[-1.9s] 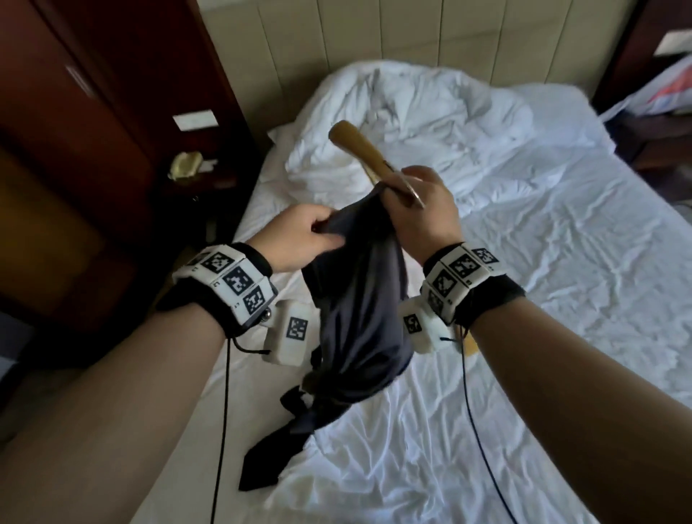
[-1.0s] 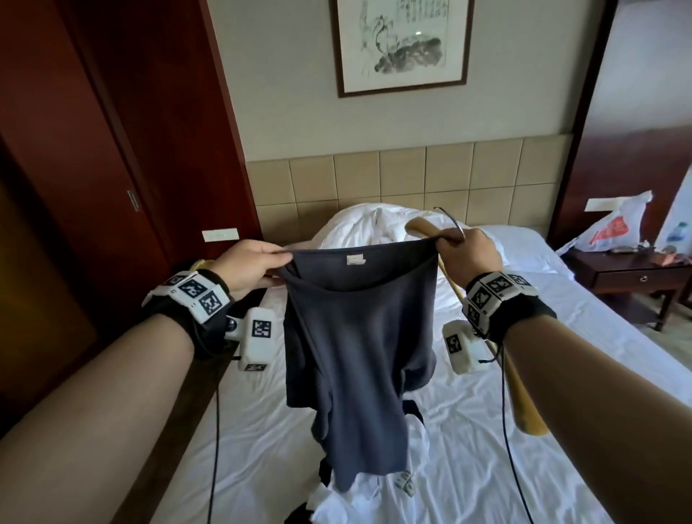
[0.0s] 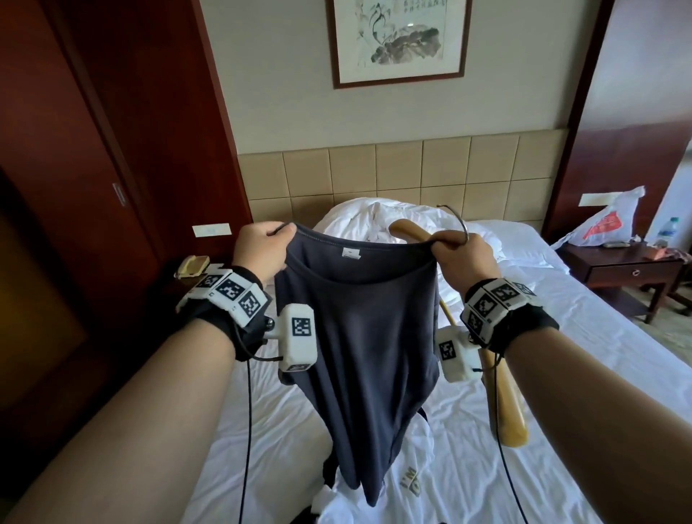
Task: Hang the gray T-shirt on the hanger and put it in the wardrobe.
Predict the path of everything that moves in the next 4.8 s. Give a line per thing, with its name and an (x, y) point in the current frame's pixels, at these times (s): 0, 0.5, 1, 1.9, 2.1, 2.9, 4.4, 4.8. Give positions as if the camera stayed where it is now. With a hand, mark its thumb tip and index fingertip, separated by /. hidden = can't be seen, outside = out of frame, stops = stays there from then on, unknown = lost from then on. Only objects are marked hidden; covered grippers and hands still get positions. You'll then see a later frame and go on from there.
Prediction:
gray T-shirt: (362, 340) (366, 351) (340, 372) (333, 359) (338, 363) (341, 364) (357, 382) (376, 400)
wooden hanger with wooden crossbar: (454, 248) (457, 273) (436, 216) (393, 208) (393, 240) (391, 267) (376, 302) (378, 271)
left hand: (294, 223)/(298, 232) (316, 220)/(316, 229) (332, 229)/(336, 234) (279, 174)/(287, 177) (256, 184)/(260, 187) (232, 224)/(232, 231) (281, 238)/(281, 254) (340, 289)/(351, 278)
right hand: (437, 248)/(423, 247) (440, 274)/(427, 266) (433, 203)/(427, 194) (397, 191)/(397, 169) (397, 223)/(391, 207) (377, 257)/(375, 245) (351, 313)/(347, 296) (362, 272)/(362, 260)

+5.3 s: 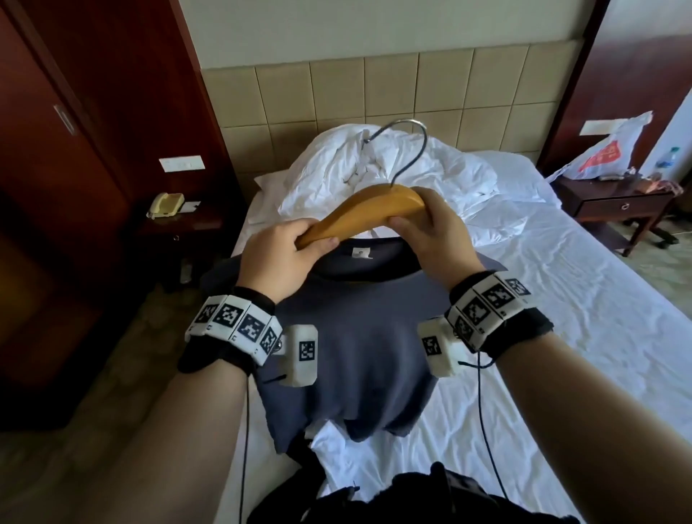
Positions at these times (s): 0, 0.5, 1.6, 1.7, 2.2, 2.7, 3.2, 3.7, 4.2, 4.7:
gray T-shirt: (362, 346) (368, 339) (362, 330) (360, 328) (357, 331) (358, 334) (370, 334) (384, 333) (377, 328) (378, 319)
wooden hanger with wooden crossbar: (381, 205) (386, 211) (360, 186) (359, 185) (358, 187) (355, 190) (374, 171) (398, 163) (398, 155) (393, 100)
left hand: (335, 234)/(325, 226) (298, 241)/(301, 239) (333, 211)/(318, 177) (331, 209)/(316, 175) (330, 211)/(312, 174) (327, 215)/(303, 168) (339, 199)/(319, 163) (296, 212)/(300, 206) (286, 212)/(284, 207) (262, 188)/(226, 152)
right hand: (389, 218)/(402, 192) (396, 221)/(406, 196) (426, 209)/(426, 212) (431, 211)/(424, 211) (429, 212)/(433, 225) (435, 205)/(430, 208) (387, 195)/(400, 156) (412, 185)/(426, 144) (415, 179)/(429, 141) (411, 132)/(437, 77)

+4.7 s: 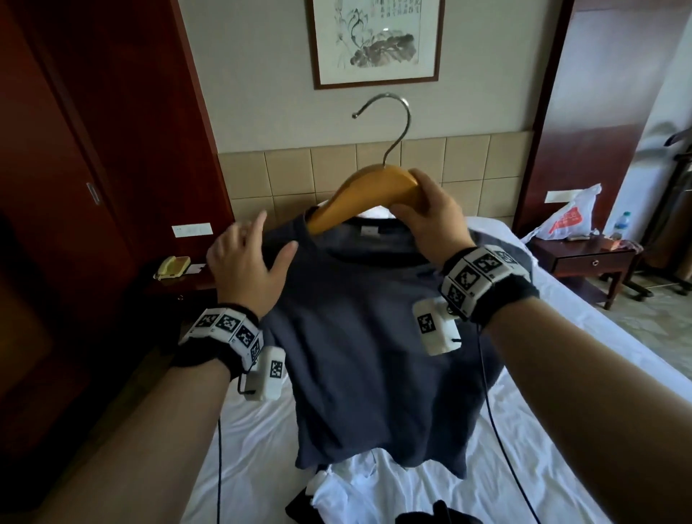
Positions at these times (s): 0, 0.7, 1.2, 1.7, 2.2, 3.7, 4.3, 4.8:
gray T-shirt: (376, 340) (378, 400) (336, 441) (151, 512) outside hidden hidden hidden
wooden hanger with wooden crossbar: (381, 186) (363, 224) (289, 290) (106, 361) outside hidden hidden hidden
left hand: (293, 242)/(264, 219) (346, 250)/(325, 200) (278, 320)/(243, 274) (92, 395)/(44, 349) outside unknown
right hand: (393, 205)/(408, 172) (376, 243)/(381, 210) (307, 304)/(308, 266) (126, 374)/(136, 322) outside unknown

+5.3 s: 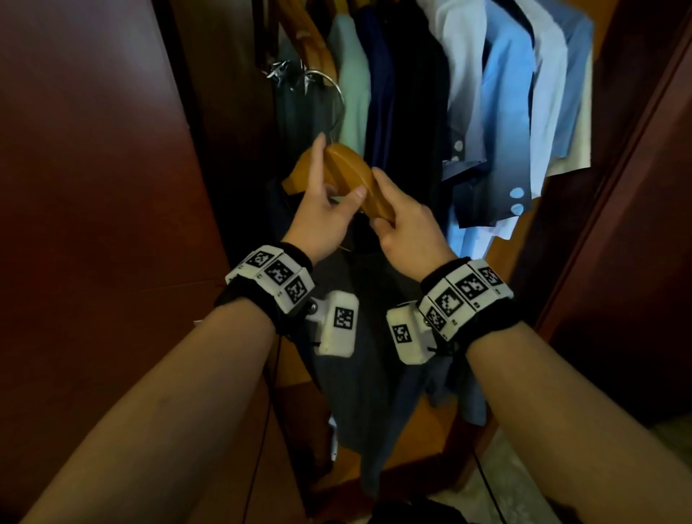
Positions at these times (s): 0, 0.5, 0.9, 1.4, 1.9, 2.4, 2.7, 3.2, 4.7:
gray T-shirt: (368, 346) (388, 337) (398, 324) (378, 305) (373, 283) (364, 255) (326, 201) (325, 141) (338, 155)
wooden hanger with wooden crossbar: (344, 167) (332, 161) (338, 138) (372, 90) (359, 81) (340, 37) outside outside outside
wooden hanger with metal clips: (310, 32) (310, 32) (310, 32) (310, 32) outside outside outside outside outside
wooden hanger with metal clips: (293, 32) (293, 32) (293, 32) (293, 32) outside outside outside outside outside
left hand: (359, 192)/(319, 140) (374, 187)/(308, 134) (371, 165)/(308, 112) (356, 74)/(328, 51) (336, 56)/(329, 22) (294, 68)/(301, 57) (283, 63)/(286, 43) (275, 64)/(277, 40) (274, 57)/(272, 18)
right hand: (374, 219)/(376, 166) (404, 268)/(411, 208) (420, 272)/(430, 202) (413, 232)/(434, 167) (400, 220)/(427, 153) (377, 180)/(401, 116) (348, 98)/(374, 39) (329, 11)/outside (327, 14)/(344, 2)

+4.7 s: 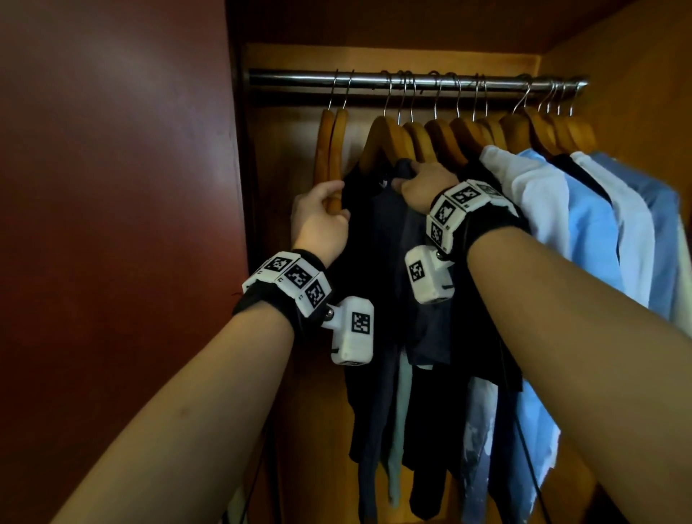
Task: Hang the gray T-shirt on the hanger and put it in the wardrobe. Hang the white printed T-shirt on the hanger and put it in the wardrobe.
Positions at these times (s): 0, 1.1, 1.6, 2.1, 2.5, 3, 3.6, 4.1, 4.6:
wooden hanger with metal clips: (339, 132) (347, 135) (351, 115) (369, 88) (428, 97) outside hidden hidden hidden
wooden hanger with metal clips: (325, 132) (334, 136) (331, 136) (330, 138) (307, 142) (393, 212) hidden hidden hidden
left hand: (341, 211)/(343, 181) (336, 197)/(324, 178) (332, 202)/(326, 180) (339, 204)/(330, 186) (404, 227)/(390, 205) unknown
right hand: (393, 177)/(409, 166) (350, 201)/(365, 177) (367, 170)/(372, 149) (400, 170)/(403, 142) (504, 242)/(515, 202) unknown

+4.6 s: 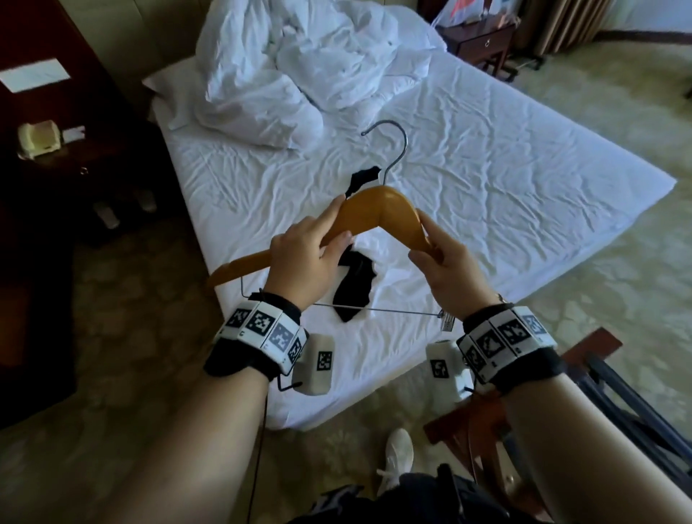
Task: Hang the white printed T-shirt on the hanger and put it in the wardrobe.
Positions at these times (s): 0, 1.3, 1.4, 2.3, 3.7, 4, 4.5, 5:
wooden hanger with metal clips: (382, 207) (416, 121) (420, 116) (391, 170) (400, 133) (408, 104) (422, 88) (468, 53)
white printed T-shirt: (391, 265) (391, 265) (391, 265) (393, 241) (398, 174) (415, 137) (420, 139) (475, 86)
left hand: (348, 231)/(340, 194) (398, 122)/(382, 109) (381, 125)/(368, 121) (362, 212)/(351, 221) (367, 127)/(370, 132) (391, 68)/(390, 85) (367, 65)/(368, 65) (443, 19)/(441, 28)
right hand: (415, 250)/(417, 208) (416, 116)/(406, 107) (415, 116)/(409, 108) (388, 169)/(385, 170) (389, 139)/(389, 139) (392, 110)/(392, 108) (408, 89)/(407, 84) (462, 59)/(454, 54)

